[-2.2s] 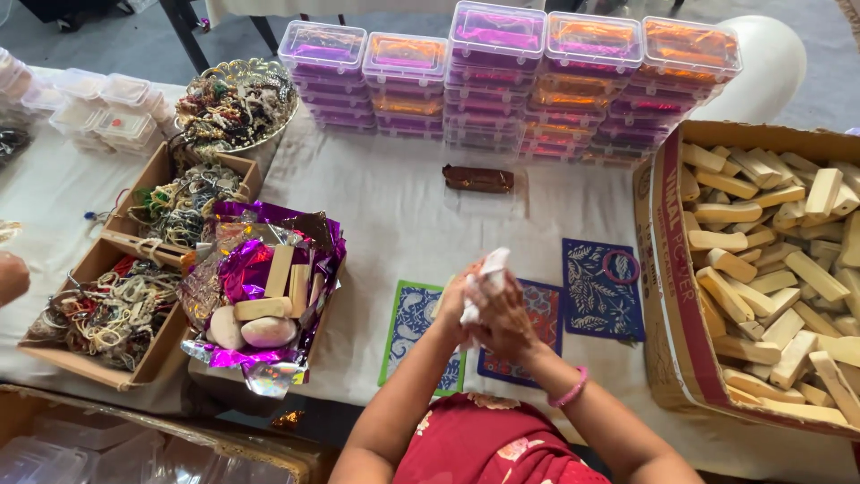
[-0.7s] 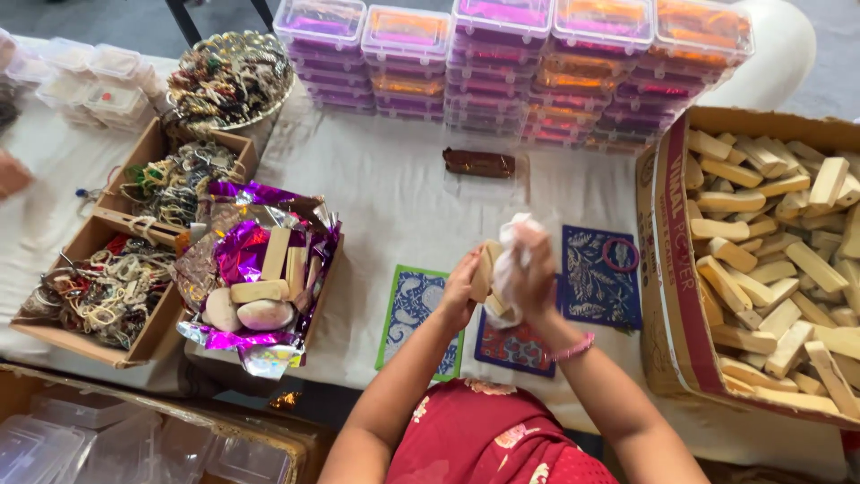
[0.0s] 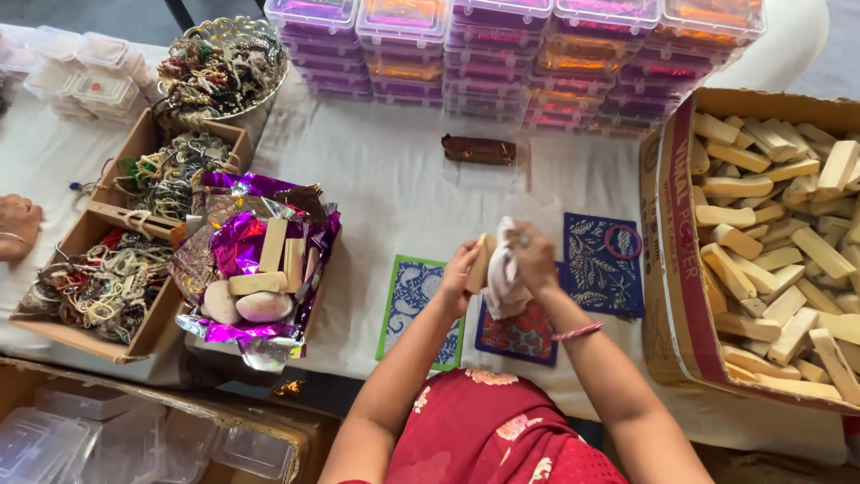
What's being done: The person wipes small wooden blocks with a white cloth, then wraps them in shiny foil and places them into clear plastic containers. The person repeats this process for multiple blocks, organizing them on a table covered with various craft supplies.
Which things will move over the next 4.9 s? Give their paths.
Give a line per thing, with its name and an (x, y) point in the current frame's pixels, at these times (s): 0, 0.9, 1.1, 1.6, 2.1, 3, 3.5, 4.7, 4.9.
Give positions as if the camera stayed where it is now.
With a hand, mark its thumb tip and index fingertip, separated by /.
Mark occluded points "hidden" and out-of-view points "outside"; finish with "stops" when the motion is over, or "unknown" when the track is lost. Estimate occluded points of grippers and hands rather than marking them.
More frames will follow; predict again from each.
white cloth: (505, 276) (512, 272) (501, 272) (498, 267) (482, 252) (530, 211) (522, 268) (472, 257) (483, 251)
small pale wooden block: (480, 263) (455, 279) (461, 283) (465, 266) (467, 242) (501, 264) (503, 277) (461, 240) hidden
small pale wooden block: hidden (487, 268) (482, 272) (480, 258) (479, 233) (506, 270) (508, 283) hidden hidden
left hand: (478, 245)/(488, 238) (457, 262)/(464, 271) (462, 265)/(467, 268) (460, 250)/(477, 249) (452, 243)/(487, 241) (491, 252)/(507, 248) (507, 266)/(516, 254) (446, 237)/(457, 219) (465, 244)/(484, 231)
right hand: (512, 236)/(510, 225) (492, 295)/(495, 264) (489, 282)/(504, 261) (482, 268)/(492, 254) (453, 297)/(461, 262) (521, 214)/(522, 214) (510, 229)/(502, 237) (444, 292)/(449, 259) (474, 244)/(477, 215)

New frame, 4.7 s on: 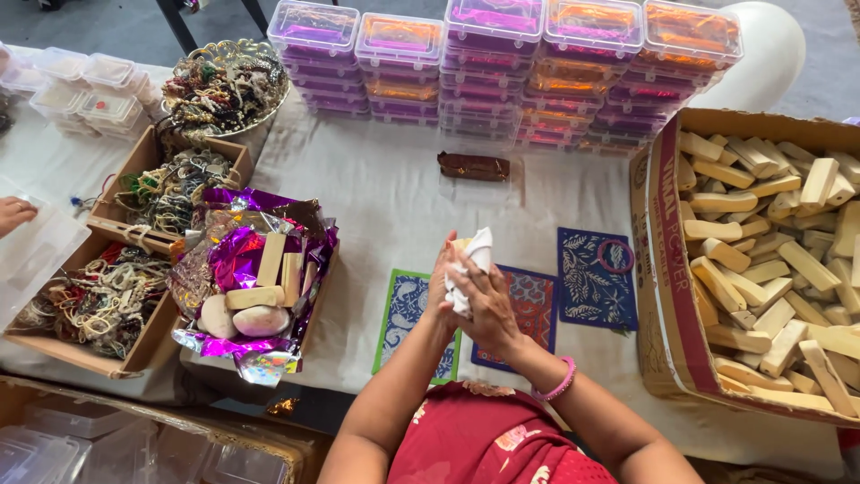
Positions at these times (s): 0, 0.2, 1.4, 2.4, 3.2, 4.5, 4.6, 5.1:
white cloth: (470, 266) (481, 261) (489, 272) (505, 250) (476, 277) (506, 234) (506, 229) (514, 234)
small pale wooden block: (460, 250) hidden hidden (489, 291) (456, 254) hidden hidden (506, 293)
small pale wooden block: hidden hidden hidden (499, 295) (463, 253) hidden hidden hidden
left hand: (444, 247)/(455, 229) (463, 254)/(482, 241) (493, 274)/(491, 258) (490, 272)/(499, 257) (449, 250)/(447, 229) (478, 271)/(489, 256) (487, 281)/(498, 264) (502, 281)/(509, 261)
right hand: (442, 300)/(448, 268) (472, 253)/(475, 225) (502, 238)/(480, 243) (516, 238)/(515, 235) (469, 295)/(479, 274) (476, 266)/(478, 239) (502, 241)/(503, 227) (513, 236)/(510, 224)

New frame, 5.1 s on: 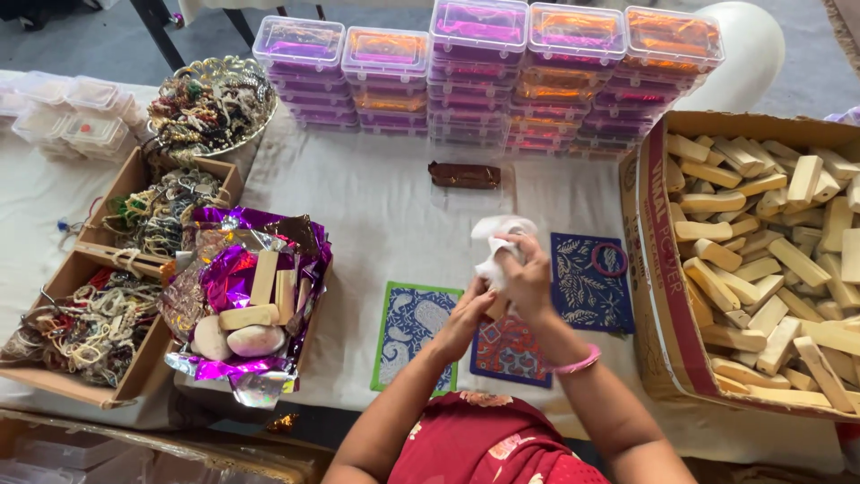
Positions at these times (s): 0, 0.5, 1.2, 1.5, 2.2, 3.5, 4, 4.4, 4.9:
white cloth: (500, 246) (500, 266) (498, 266) (457, 290) (498, 233) (515, 244) (498, 296) (465, 318) (476, 292)
small pale wooden block: (494, 305) (495, 294) (467, 275) (452, 254) (483, 304) (489, 322) hidden hidden hidden
left hand: (490, 293)/(497, 273) (495, 301)/(499, 283) (469, 294)/(461, 267) (442, 261)/(454, 247) (483, 279)/(495, 286) (489, 281)/(503, 270) (491, 296)/(487, 306) (463, 274)/(484, 272) (466, 285)/(474, 270)
right hand: (500, 248)/(496, 236) (494, 256)/(498, 260) (488, 274)/(483, 265) (441, 321)/(442, 288) (498, 238)/(497, 226) (511, 246)/(510, 225) (496, 263)/(484, 277) (467, 296)/(469, 289) (472, 264)/(477, 250)

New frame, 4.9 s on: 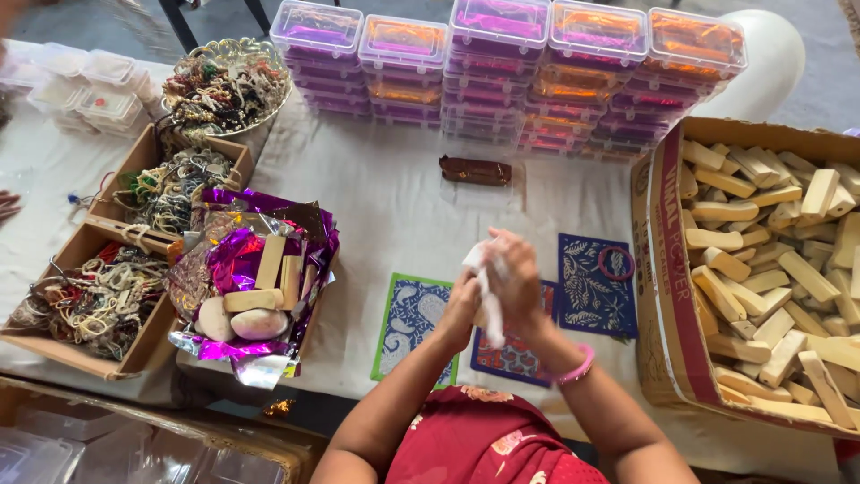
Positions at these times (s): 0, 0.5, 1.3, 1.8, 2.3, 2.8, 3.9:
white cloth: (486, 285) (528, 296) (508, 276) (507, 250) (483, 272) (466, 291) (487, 282)
small pale wooden block: hidden (500, 302) (469, 279) (493, 308) hidden hidden (494, 249)
small pale wooden block: hidden (505, 310) hidden hidden hidden hidden (519, 243)
left hand: (475, 277)/(484, 263) (504, 289)/(515, 276) (487, 274)/(481, 248) (492, 275)/(506, 255) (486, 282)/(501, 273) (458, 269)/(473, 248) (481, 267)/(497, 256)
right hand: (484, 256)/(489, 243) (511, 263)/(505, 270) (499, 259)/(495, 252) (504, 235)/(515, 211) (485, 255)/(489, 250) (463, 290)/(470, 262) (476, 303)/(488, 265)

